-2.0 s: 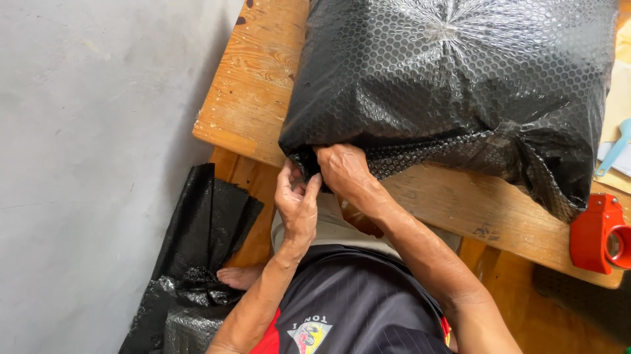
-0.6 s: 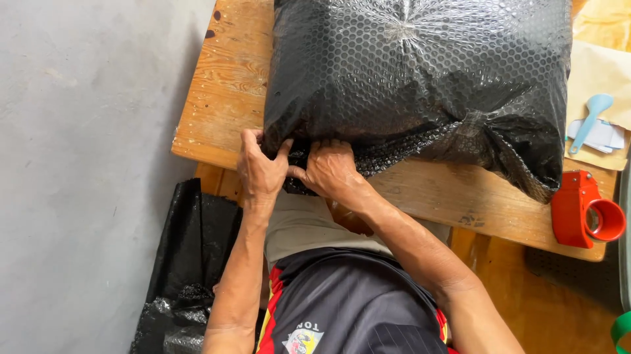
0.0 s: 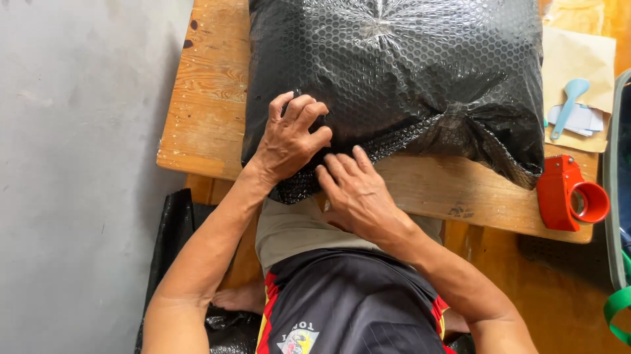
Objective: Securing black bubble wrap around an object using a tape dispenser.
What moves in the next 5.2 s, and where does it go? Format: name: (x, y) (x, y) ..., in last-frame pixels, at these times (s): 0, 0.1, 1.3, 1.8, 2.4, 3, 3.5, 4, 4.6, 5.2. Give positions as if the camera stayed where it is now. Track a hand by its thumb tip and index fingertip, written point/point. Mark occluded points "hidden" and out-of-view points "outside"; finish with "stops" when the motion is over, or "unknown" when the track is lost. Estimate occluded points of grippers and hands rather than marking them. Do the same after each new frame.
left hand: (337, 136)/(320, 132) (344, 142)/(329, 133) (331, 115)/(332, 113) (329, 122)/(336, 112) (324, 123)/(317, 120) (328, 127)/(321, 126) (326, 125)/(317, 123) (322, 121)/(309, 112) (285, 120)/(273, 113) (249, 144)/(232, 146)
right hand: (324, 218)/(319, 164) (348, 177)/(346, 159) (339, 111)/(346, 117) (342, 131)/(361, 115) (349, 119)/(376, 113) (376, 110)/(391, 86) (369, 115)/(377, 92) (359, 117)/(373, 92) (325, 131)/(332, 110) (324, 135)/(331, 114)

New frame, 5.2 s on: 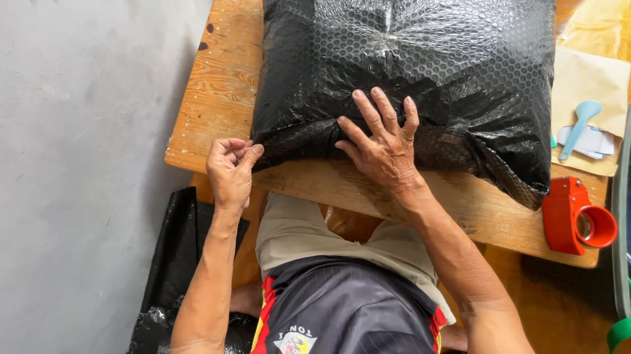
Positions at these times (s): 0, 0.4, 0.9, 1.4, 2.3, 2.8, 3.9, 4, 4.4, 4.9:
black bubble-wrapped package: (402, 65) (403, 69) (406, 67) (409, 62) (406, 69) (407, 70) (413, 82) stops
red tape dispenser: (575, 217) (575, 217) (575, 217) (575, 217) (575, 217) (575, 217) (391, 251) (386, 249) (380, 248) (372, 243)
left hand: (260, 142)/(243, 144) (263, 158)/(249, 163) (262, 141)/(241, 138) (338, 136)/(332, 124) (331, 129)/(325, 115) (333, 120)/(337, 122) (350, 202)/(351, 183) (348, 200)/(355, 192) (365, 209)/(354, 190) (352, 206)/(343, 186)
right hand: (334, 139)/(343, 118) (334, 141)/(342, 119) (336, 139)/(340, 114) (342, 145)/(355, 102) (363, 118)/(374, 117) (544, 195)/(543, 188) (393, 267)/(394, 263) (388, 267)/(390, 263) (382, 268)/(386, 262) (364, 271)/(382, 258)

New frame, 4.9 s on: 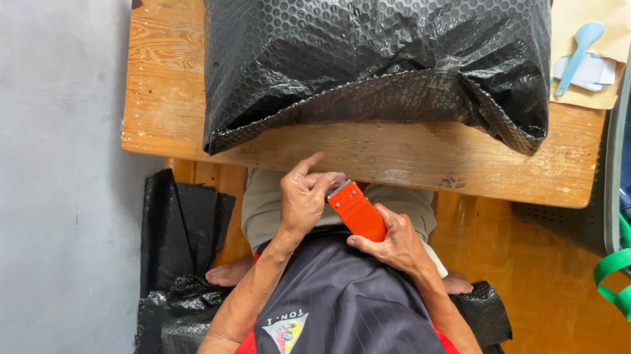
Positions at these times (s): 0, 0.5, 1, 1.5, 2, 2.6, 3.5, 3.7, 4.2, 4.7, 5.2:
red tape dispenser: (357, 211) (354, 217) (355, 214) (356, 212) (360, 205) (377, 215) (557, 169) (560, 166) (555, 175) stops
piece of clear tape: hidden hidden hidden hidden hidden hidden hidden hidden hidden (400, 182) (407, 195)
left hand: (331, 176)/(320, 154) (329, 176)/(320, 158) (332, 172)/(321, 155) (326, 171)/(317, 153) (350, 182)/(328, 147) (371, 193)/(389, 184) (403, 228)/(397, 167) (373, 196)/(386, 155) (343, 178)/(386, 145) (367, 232)/(377, 151) (350, 154)/(317, 130)
right hand: (350, 243)/(368, 226) (348, 248)/(363, 231) (350, 243)/(364, 228) (351, 243)/(364, 229) (352, 230)/(370, 222) (359, 233)/(372, 227) (529, 169)/(551, 186) (520, 162)/(552, 178) (465, 178)/(467, 168) (399, 183)/(402, 177) (404, 209)/(419, 206)

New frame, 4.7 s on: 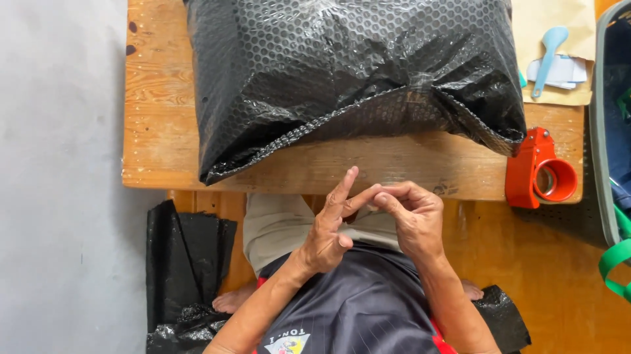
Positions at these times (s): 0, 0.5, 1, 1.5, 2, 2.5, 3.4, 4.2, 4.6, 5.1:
black bubble-wrapped package: (349, 37) (349, 37) (343, 33) (330, 35) (326, 33) stops
piece of clear tape: (377, 197) (382, 209) (344, 171) (289, 119) (277, 108) (277, 100) (270, 100) (270, 90) stops
left hand: (346, 250)/(350, 169) (325, 175)/(286, 158) (285, 121)/(276, 117) (268, 112)/(268, 116) (268, 111)/(270, 116) (268, 110)/(270, 115) (268, 106)/(243, 90) (271, 89)/(240, 94) stops
right hand: (379, 196)/(381, 190) (380, 223)/(393, 219) (348, 180)/(348, 174) (296, 122)/(294, 114) (292, 108)/(302, 50) (280, 106)/(289, 62) (272, 98)/(291, 47) (267, 88)/(298, 50) (270, 94)/(295, 48) (277, 108)/(290, 47)

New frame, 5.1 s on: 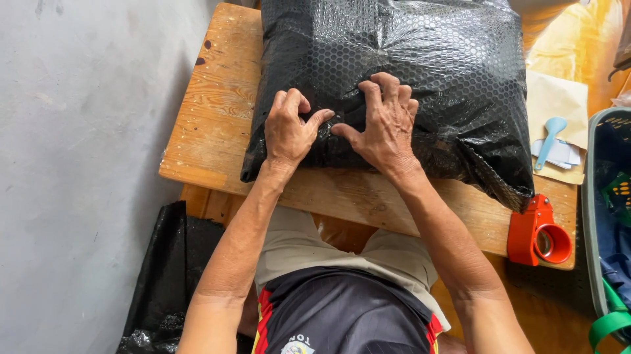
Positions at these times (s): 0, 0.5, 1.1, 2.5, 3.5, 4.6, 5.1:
black bubble-wrapped package: (389, 79) (389, 80) (392, 79) (404, 79) stops
left hand: (333, 113)/(305, 112) (334, 112)/(305, 113) (329, 114)/(307, 114) (368, 144)/(375, 129) (364, 139)/(377, 121) (363, 132)/(378, 88) (365, 129)/(379, 93)
right hand: (333, 132)/(360, 86) (364, 113)/(377, 78) (357, 124)/(383, 77) (388, 130)/(391, 133) (374, 138)/(381, 124) (375, 125)/(387, 115) (372, 131)/(373, 135)

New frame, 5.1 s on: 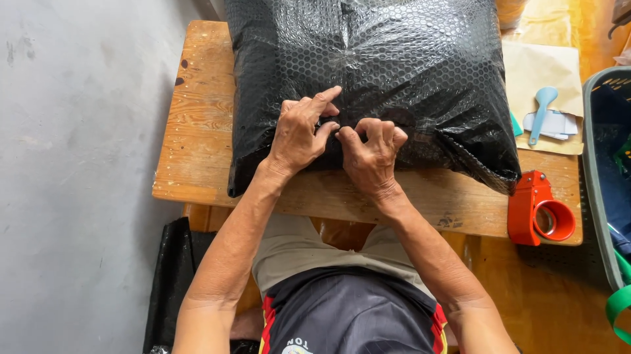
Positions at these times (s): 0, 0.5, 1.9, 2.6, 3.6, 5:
black bubble-wrapped package: (365, 75) (367, 74) (366, 73) (368, 76) (378, 72) (375, 88)
red tape dispenser: (538, 209) (538, 209) (538, 209) (529, 202) (510, 213) (360, 251)
left hand: (336, 126)/(342, 90) (275, 131)/(260, 101) (243, 155)/(241, 163) (275, 182)/(271, 196) (253, 198)/(271, 194) (340, 215)/(335, 200)
right hand: (340, 129)/(342, 133) (311, 170)/(329, 134) (456, 159)/(496, 136) (502, 197)/(560, 184) (495, 223)/(514, 230) (350, 277)/(361, 266)

